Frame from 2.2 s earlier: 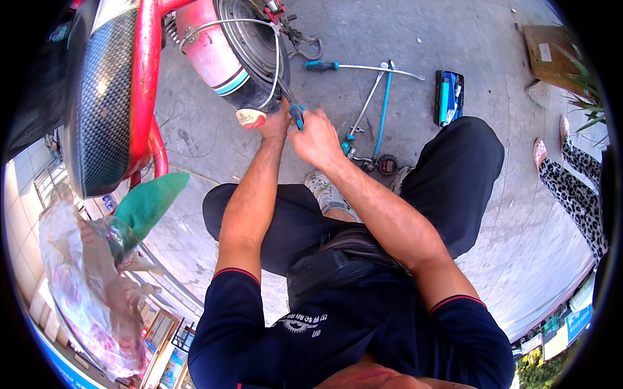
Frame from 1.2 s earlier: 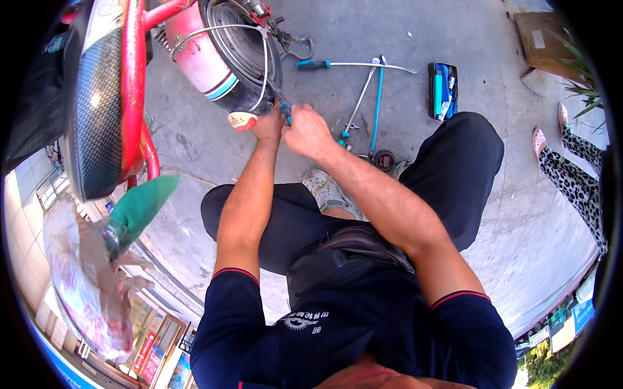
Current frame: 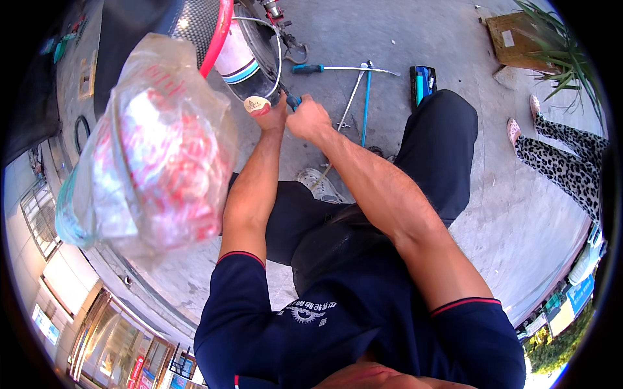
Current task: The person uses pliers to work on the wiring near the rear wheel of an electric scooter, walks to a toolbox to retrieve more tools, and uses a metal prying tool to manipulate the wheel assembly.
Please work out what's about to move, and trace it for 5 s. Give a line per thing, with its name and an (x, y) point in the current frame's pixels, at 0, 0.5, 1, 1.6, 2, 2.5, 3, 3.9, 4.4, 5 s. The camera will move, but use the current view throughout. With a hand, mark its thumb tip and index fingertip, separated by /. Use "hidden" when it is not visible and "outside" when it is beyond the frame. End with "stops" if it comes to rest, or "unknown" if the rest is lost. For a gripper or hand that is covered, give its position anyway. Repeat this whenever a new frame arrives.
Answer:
blue-handled needle-nose pliers: (291, 99) (339, 72) (340, 85) (341, 100) (342, 110) (315, 92) (310, 89) (296, 103) (300, 100) (299, 95)
left hand: (288, 92)/(277, 86) (291, 90)/(271, 84) (295, 89)/(279, 82) (293, 91)/(280, 83) (269, 98)/(267, 94) (256, 79)/(273, 73) (258, 79)/(273, 73) (256, 80)/(275, 76) (294, 108)/(305, 108) (309, 92)/(324, 103)
right hand: (300, 115)/(311, 104) (340, 83)/(345, 71) (287, 74)/(292, 73) (285, 65)/(285, 61) (348, 117)/(352, 112) (333, 109)/(328, 102) (329, 104)/(322, 101) (309, 126)/(309, 119) (313, 120)/(312, 112) (312, 120)/(316, 108)

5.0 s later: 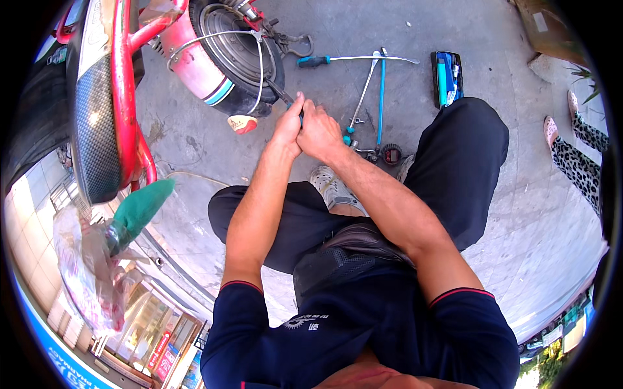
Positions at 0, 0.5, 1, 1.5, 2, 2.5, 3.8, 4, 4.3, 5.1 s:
blue-handled needle-nose pliers: (288, 99) (296, 108) (287, 111) stops
left hand: (299, 94)/(318, 103) (304, 94)/(311, 105) (303, 107)/(301, 113) stops
right hand: (304, 126)/(309, 110) (309, 140)/(316, 117) (271, 72)/(284, 77) (264, 76)/(268, 75) (263, 76)/(270, 74) (263, 79)/(272, 76) (266, 77)/(273, 78) (268, 77)/(273, 75) stops

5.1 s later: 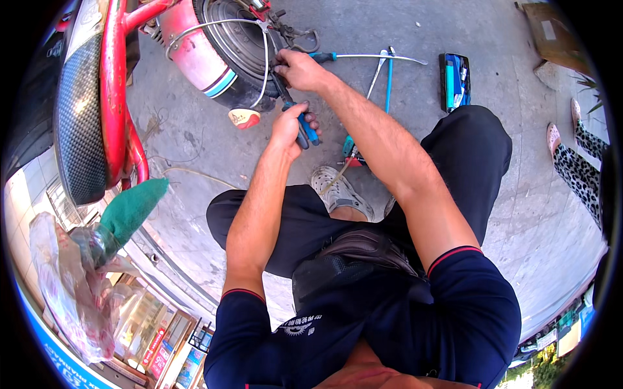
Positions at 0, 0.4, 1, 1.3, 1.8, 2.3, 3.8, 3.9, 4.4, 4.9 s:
small metal valve tool: hidden hidden hidden hidden hidden (354, 123) (290, 59) (284, 60) stops
right hand: (274, 68)/(276, 66) (265, 72)/(281, 68) (278, 68)/(277, 64) (326, 78)/(327, 74) (359, 111)/(359, 107) (361, 119)/(358, 114) (293, 56)/(291, 54) (290, 57)/(288, 55) (286, 56)/(286, 52) (283, 58)/(284, 58)

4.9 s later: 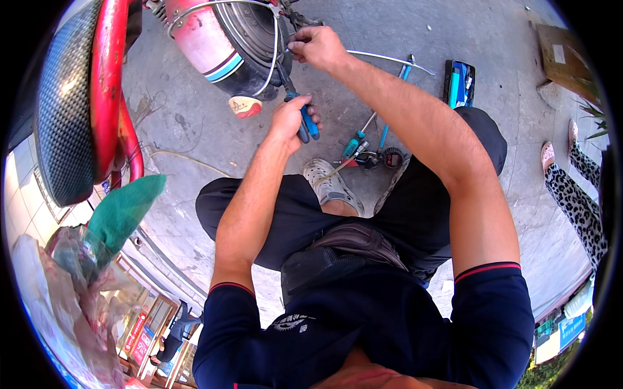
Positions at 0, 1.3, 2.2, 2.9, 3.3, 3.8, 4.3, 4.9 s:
right hand: (288, 46)/(290, 46) (290, 34)/(293, 46) (286, 33)/(289, 43) (283, 33)/(286, 41) (286, 36)/(301, 43) (295, 42)/(289, 41) (289, 53)/(281, 47) (288, 53)/(281, 45)

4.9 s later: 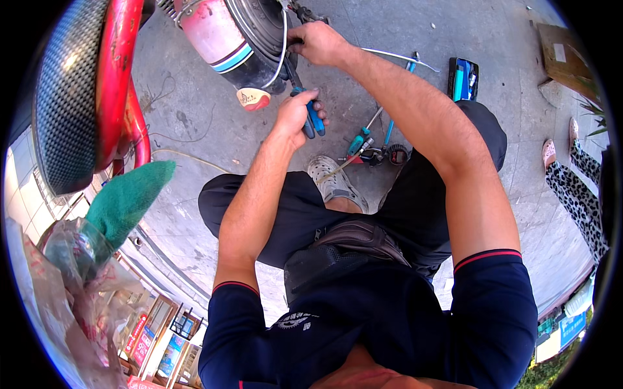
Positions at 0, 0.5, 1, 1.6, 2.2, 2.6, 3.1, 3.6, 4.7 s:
blue-handled needle-nose pliers: (298, 91) (300, 90) (355, 103) (377, 67) (372, 64) stops
tire lever with teal and black handle: (381, 53) (374, 50) (386, 51) (390, 46) (439, 22) (483, 9) (433, 80) (425, 74) (409, 0)
tire lever with teal handle: (378, 113) (378, 113) (378, 113) (378, 113) (386, 86) (382, 73) (403, 72) (418, 51) (432, 37)
tire inflator gun with gauge: (378, 157) (378, 157) (378, 157) (378, 157) (378, 157) (378, 157) (378, 157) (386, 145) (382, 141)
left hand: (316, 91)/(315, 100) (319, 87)/(324, 96) (362, 113)/(353, 110) (385, 77)/(365, 67) (373, 114)/(367, 105) (372, 79)/(378, 88) (413, 89)/(406, 77) (364, 136)/(352, 127) (296, 82)/(268, 87)
right hand: (293, 49)/(286, 41) (384, 55)/(382, 51) (402, 63)/(399, 60) (406, 57)/(404, 51) (436, 47)/(441, 56) (446, 25)/(447, 26) (421, 52)/(420, 33) (407, 52)/(407, 53) (371, 14)/(374, 14)

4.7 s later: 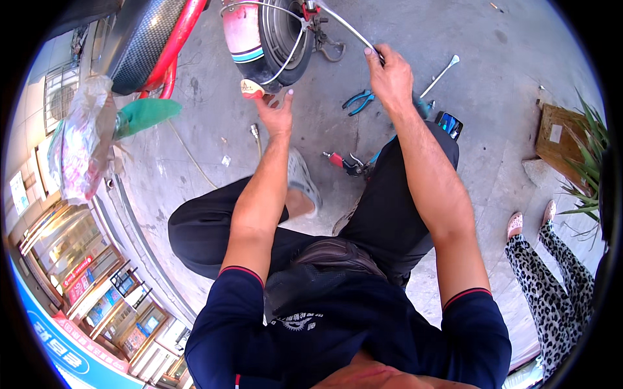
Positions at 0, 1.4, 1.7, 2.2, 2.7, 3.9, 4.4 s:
tire lever with teal and black handle: (368, 46) (342, 107) (363, 97) stops
scooter rear wheel: (284, 34) (278, 31) (280, 29) (274, 30) (278, 27) (272, 23) (277, 26)
left hand: (292, 90)/(268, 86) (296, 80)/(278, 75) (293, 75)/(277, 72) (285, 79)/(267, 73) (295, 82)/(272, 73) (284, 70)/(265, 62) (295, 90)/(277, 83)
right hand: (368, 51)/(373, 52) (350, 125)/(350, 121) (312, 63)/(293, 75) (299, 50)/(275, 50) (307, 50)/(286, 53) (302, 48)/(279, 48) (291, 74)/(270, 92)

